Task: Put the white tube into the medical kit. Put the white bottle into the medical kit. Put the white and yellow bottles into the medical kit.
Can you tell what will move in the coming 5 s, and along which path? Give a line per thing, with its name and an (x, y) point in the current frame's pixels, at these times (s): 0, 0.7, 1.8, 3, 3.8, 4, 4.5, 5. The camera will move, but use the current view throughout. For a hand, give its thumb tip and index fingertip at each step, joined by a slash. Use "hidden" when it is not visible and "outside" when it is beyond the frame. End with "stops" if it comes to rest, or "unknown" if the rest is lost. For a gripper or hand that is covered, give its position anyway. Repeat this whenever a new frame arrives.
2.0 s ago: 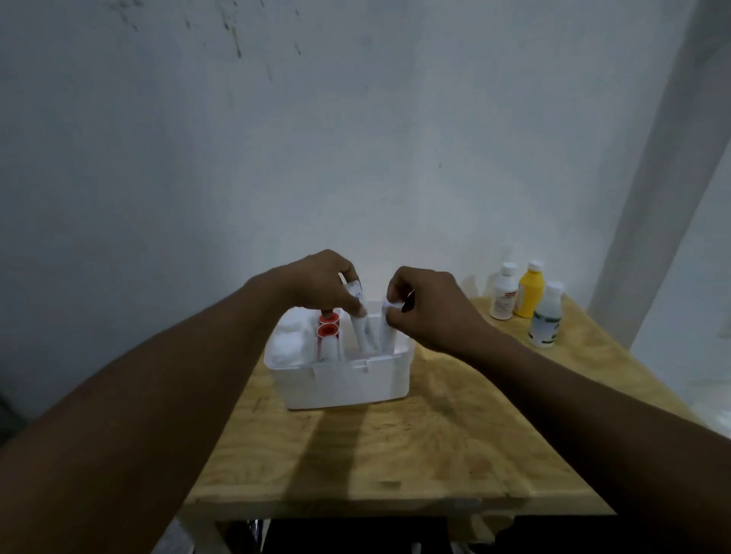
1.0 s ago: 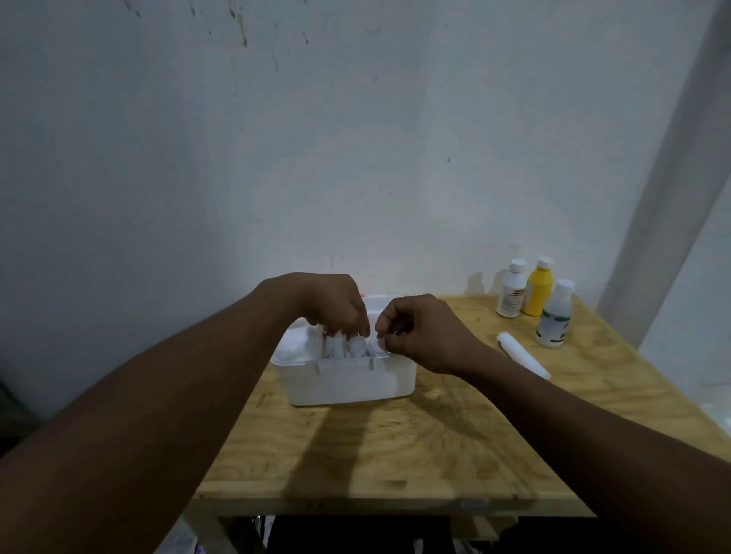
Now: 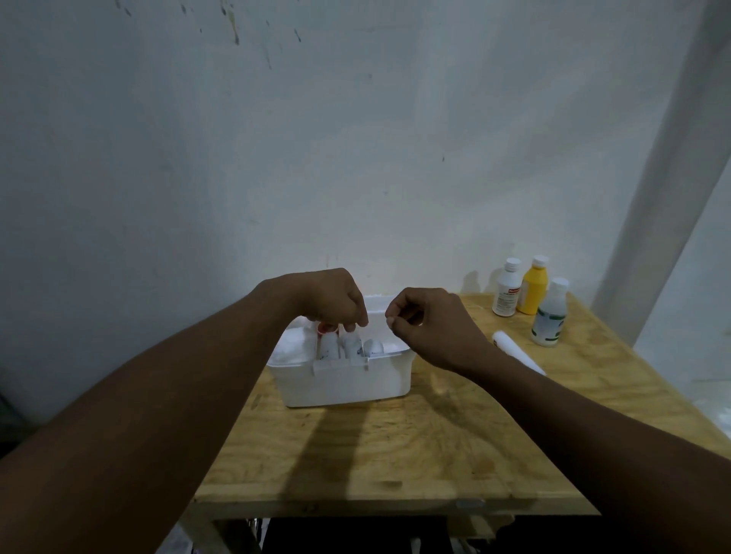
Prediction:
white tube: (519, 354) (519, 354) (413, 259) (352, 334) stops
white bottle with green label: (551, 313) (551, 313) (496, 259) (373, 328) stops
left hand: (355, 319)/(366, 324) (512, 324)/(488, 309) (411, 232)/(405, 230) (352, 327)/(358, 326) (393, 278)/(398, 279) (451, 273)/(452, 264) (515, 284)/(511, 256) (517, 282)/(508, 269)
right hand: (393, 318)/(390, 322) (556, 286)/(570, 257) (490, 232)/(499, 224) (371, 323)/(369, 307) (453, 259)/(447, 256) (512, 254)/(505, 244) (537, 276)/(526, 252) (530, 276)/(525, 262)

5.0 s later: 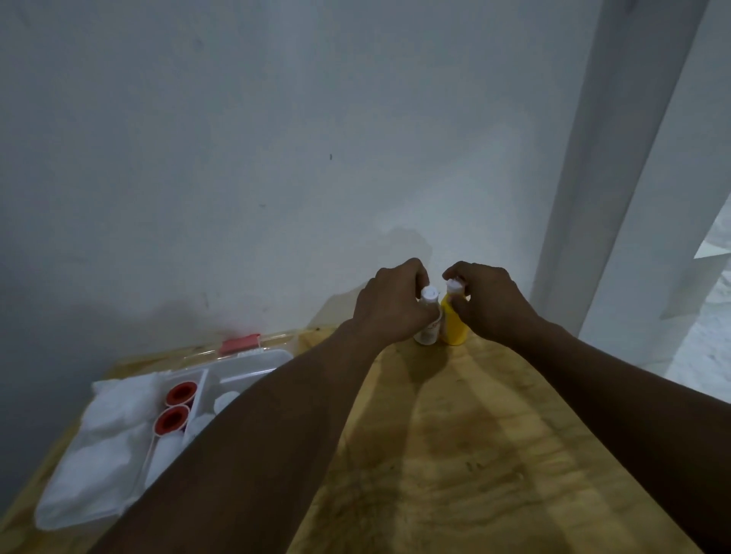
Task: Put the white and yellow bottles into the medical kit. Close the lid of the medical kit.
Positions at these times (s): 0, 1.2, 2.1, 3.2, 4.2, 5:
white bottle with red label: (428, 318) (212, 343) (238, 389) (246, 381) hidden hidden
yellow bottle: (455, 315) (193, 422) (253, 431) (263, 414) (263, 414) hidden
clear kit lid with red handle and latch: (234, 348) hidden hidden (209, 324) (199, 396) (185, 424)
left hand: (438, 307)/(427, 290) (211, 303)/(201, 286) (242, 367)/(234, 369) (130, 372)/(135, 382) (51, 370)/(82, 399) (117, 390)/(117, 360)
right hand: (454, 295)/(448, 277) (227, 333)/(230, 309) (252, 385)/(251, 367) (288, 348)/(282, 350) (276, 347)/(271, 347) (156, 514)/(215, 381)

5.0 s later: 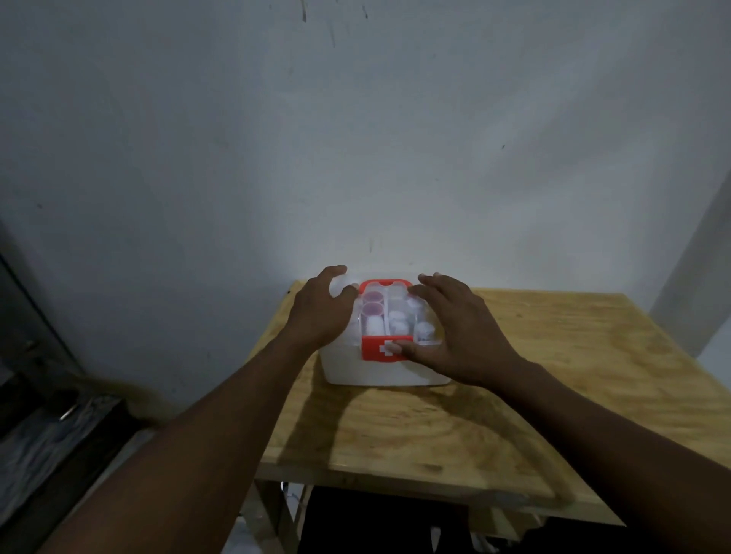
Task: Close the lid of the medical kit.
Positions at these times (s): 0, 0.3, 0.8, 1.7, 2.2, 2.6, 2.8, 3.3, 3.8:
white medical kit box: (384, 348) (384, 348) (386, 347) (505, 332) (519, 345) (512, 333) (505, 319) (490, 290) (492, 290)
clear kit lid with red handle and latch: (386, 311) (386, 311) (386, 309) (508, 294) (524, 307) (514, 297) (506, 284) (492, 260) (494, 259)
left hand: (351, 279)/(344, 264) (352, 279)/(342, 265) (325, 279)/(322, 279) (446, 269)/(452, 285) (485, 315)/(477, 263) (488, 326)/(479, 286) (484, 315)/(476, 277) (475, 287)/(465, 254) (477, 292)/(467, 260)
right hand: (390, 345)/(412, 287) (390, 347)/(412, 287) (426, 308)/(456, 275) (569, 291)/(580, 283) (543, 328)/(589, 273) (516, 335)/(543, 285) (508, 323)/(532, 277) (490, 294)/(516, 256) (495, 293)/(512, 258)

